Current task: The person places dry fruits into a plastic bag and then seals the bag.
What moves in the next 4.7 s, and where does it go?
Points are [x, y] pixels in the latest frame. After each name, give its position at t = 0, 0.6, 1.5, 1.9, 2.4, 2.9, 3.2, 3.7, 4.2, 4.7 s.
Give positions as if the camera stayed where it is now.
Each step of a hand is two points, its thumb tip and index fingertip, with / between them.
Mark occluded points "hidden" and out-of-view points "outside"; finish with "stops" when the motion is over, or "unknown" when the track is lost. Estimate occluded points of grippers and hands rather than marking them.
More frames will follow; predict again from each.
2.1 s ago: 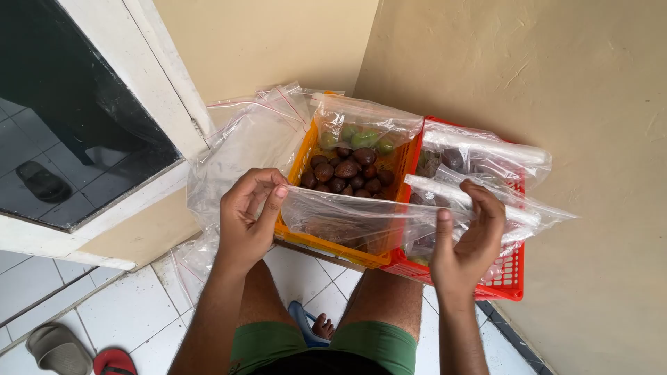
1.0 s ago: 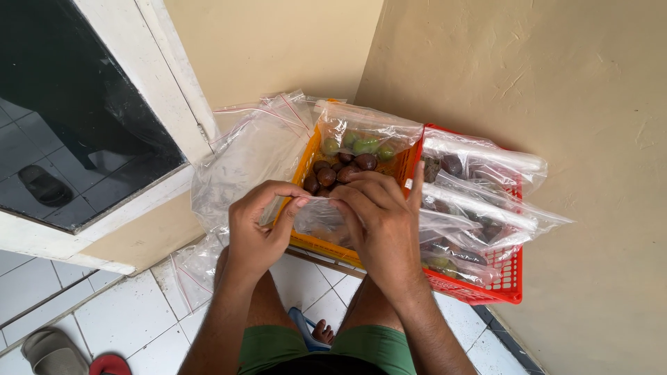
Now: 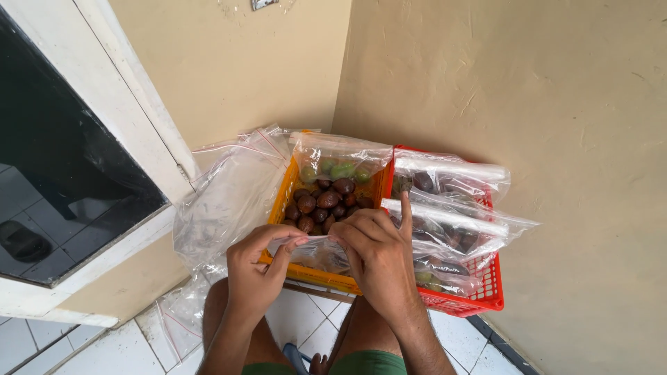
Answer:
clear zip bag of dark fruit: [325, 256] [329, 265] [338, 274] [331, 265] [337, 247] [346, 244] [344, 250] [355, 246] stops
left hand: [293, 239]/[304, 235] [289, 250]/[295, 245] [285, 264]/[302, 269] [328, 264]/[304, 256] [322, 235]/[313, 230] [329, 227]/[334, 225] [326, 234]/[337, 229] stops
right hand: [341, 236]/[332, 232] [356, 252]/[355, 246] [354, 222]/[308, 219] [343, 222]/[315, 227] [356, 237]/[365, 214] [362, 231]/[365, 216] [354, 227]/[351, 226] [384, 230]/[386, 220] [403, 228]/[403, 228] [380, 232]/[384, 220]

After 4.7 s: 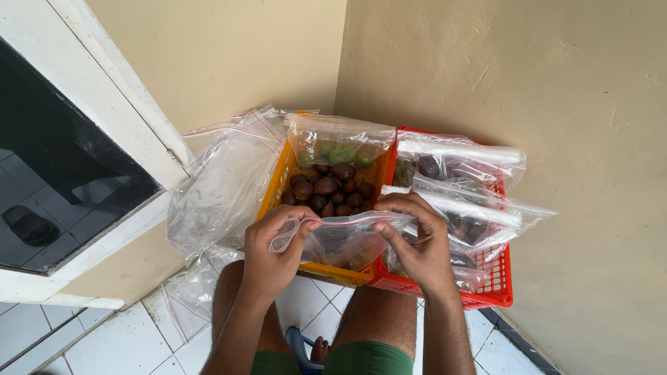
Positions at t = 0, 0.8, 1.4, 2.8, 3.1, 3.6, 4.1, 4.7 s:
clear zip bag of dark fruit: [344, 240] [332, 243] [330, 255] [320, 230] stops
left hand: [313, 222]/[318, 221] [314, 214]/[319, 217] [318, 212]/[322, 212] [238, 194]/[246, 189] [252, 201]/[260, 192] [247, 192]/[243, 176] [242, 191]/[258, 187] [259, 207]/[258, 197]
right hand: [373, 223]/[377, 209] [344, 226]/[348, 217] [325, 221]/[326, 213] [411, 210]/[415, 197] [410, 208]/[414, 199] [428, 204]/[426, 196] [413, 211]/[411, 206] [397, 214]/[406, 193]

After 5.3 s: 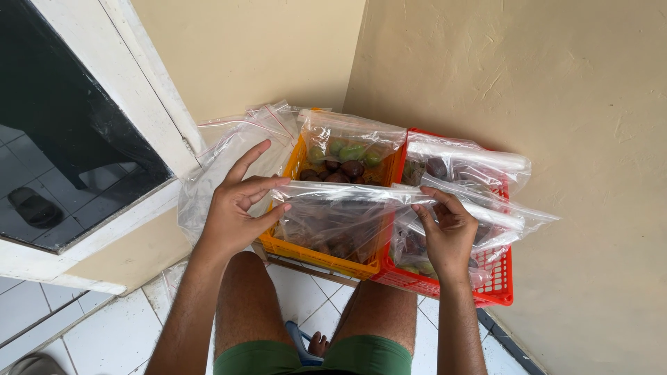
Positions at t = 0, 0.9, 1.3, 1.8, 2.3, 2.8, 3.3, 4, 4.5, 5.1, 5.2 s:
clear zip bag of dark fruit: [339, 219] [337, 221] [333, 226] [334, 227] [332, 231] [331, 231] [333, 230] [330, 223] [329, 218] [318, 219] [314, 224]
left hand: [289, 209]/[289, 179] [290, 207]/[282, 186] [277, 195]/[282, 192] [283, 209]/[286, 194] [281, 202]/[286, 201] [279, 200]/[285, 196] [280, 211]/[278, 184] [276, 193]/[279, 180] [272, 188]/[269, 175] [282, 179]/[289, 181] [283, 180]/[293, 180]
right hand: [413, 206]/[423, 189] [421, 200]/[410, 196] [406, 206]/[404, 203] [387, 222]/[395, 202] [401, 214]/[396, 210] [404, 214]/[397, 212] [391, 219]/[406, 195] [409, 213]/[430, 198] [403, 210]/[417, 175] [334, 202]/[338, 173] [298, 199]/[292, 176]

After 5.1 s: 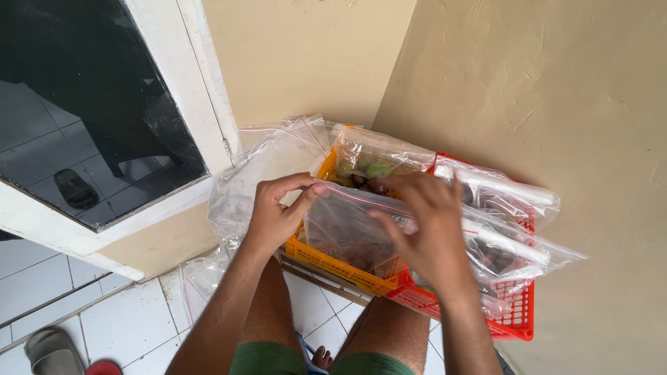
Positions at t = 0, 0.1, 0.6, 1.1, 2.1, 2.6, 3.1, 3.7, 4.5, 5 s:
clear zip bag of dark fruit: [352, 227] [349, 231] [358, 225] [362, 229] [369, 233] [357, 252] [352, 244] [351, 240] [356, 248] [355, 246]
left hand: [324, 186]/[329, 189] [325, 186]/[334, 187] [289, 178]/[299, 181] [335, 193]/[342, 196] [297, 185]/[306, 192] [302, 212]/[307, 207] [291, 195]/[297, 189] [297, 202]/[300, 200] [301, 217]/[303, 212] [309, 233]/[306, 208]
right hand: [370, 212]/[378, 186] [338, 206]/[335, 184] [414, 216]/[413, 216] [386, 229]/[392, 205] [467, 235]/[480, 220] [452, 245]/[457, 240] [450, 235]/[444, 236] [438, 231]/[436, 227] [429, 243]/[422, 238] [410, 249]/[421, 233]

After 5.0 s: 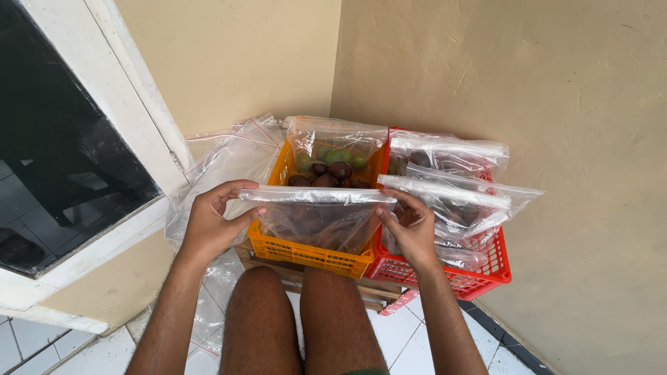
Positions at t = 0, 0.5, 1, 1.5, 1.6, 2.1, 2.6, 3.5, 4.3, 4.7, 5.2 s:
clear zip bag of dark fruit: [317, 217] [318, 222] [314, 225] [311, 226] [314, 227] [311, 230] [300, 227] [307, 220] [314, 191] [411, 180] [436, 223]
left hand: [264, 211]/[257, 186] [251, 196]/[259, 187] [258, 211]/[263, 204] [257, 198]/[267, 199] [267, 211]/[269, 204] [269, 210]/[270, 222] [271, 208]/[269, 227] [288, 204]/[286, 206] [272, 182]/[256, 157] [283, 188]/[271, 166] [291, 190]/[278, 170]
right hand: [375, 211]/[381, 192] [386, 198]/[386, 192] [366, 212]/[366, 199] [369, 209]/[361, 206] [367, 210]/[359, 209] [354, 218]/[354, 216] [290, 245]/[296, 202] [288, 236]/[307, 205] [300, 198]/[312, 178] [406, 188]/[410, 158] [441, 218]/[446, 214]

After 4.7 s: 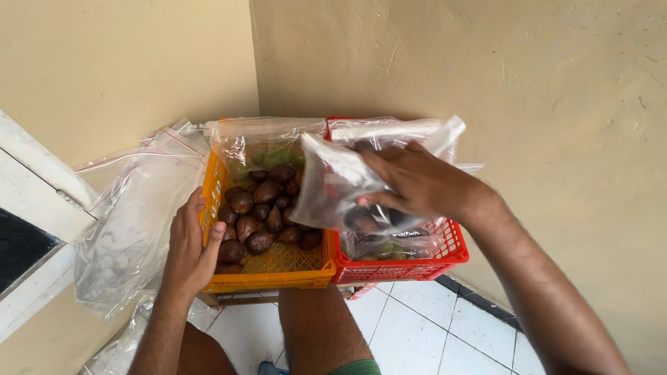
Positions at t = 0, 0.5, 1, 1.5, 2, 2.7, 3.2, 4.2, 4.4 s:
clear zip bag of dark fruit: [365, 190] [394, 219] [390, 224] [397, 225] [391, 229] [387, 223] [401, 228] stops
left hand: [219, 221]/[198, 193] [230, 219]/[209, 195] [236, 220]/[214, 193] [236, 220]/[213, 193] [236, 222]/[212, 196] [236, 225]/[213, 199] [235, 229]/[214, 200] [242, 235]/[224, 209] [243, 236]/[225, 210]
right hand: [361, 200]/[359, 164] [399, 214]/[401, 206] [384, 234]/[384, 208] [353, 207]/[348, 208] [421, 191]/[420, 177] [426, 200]/[424, 193] [347, 212]/[352, 194] [352, 210]/[355, 189] [385, 198]/[381, 176]

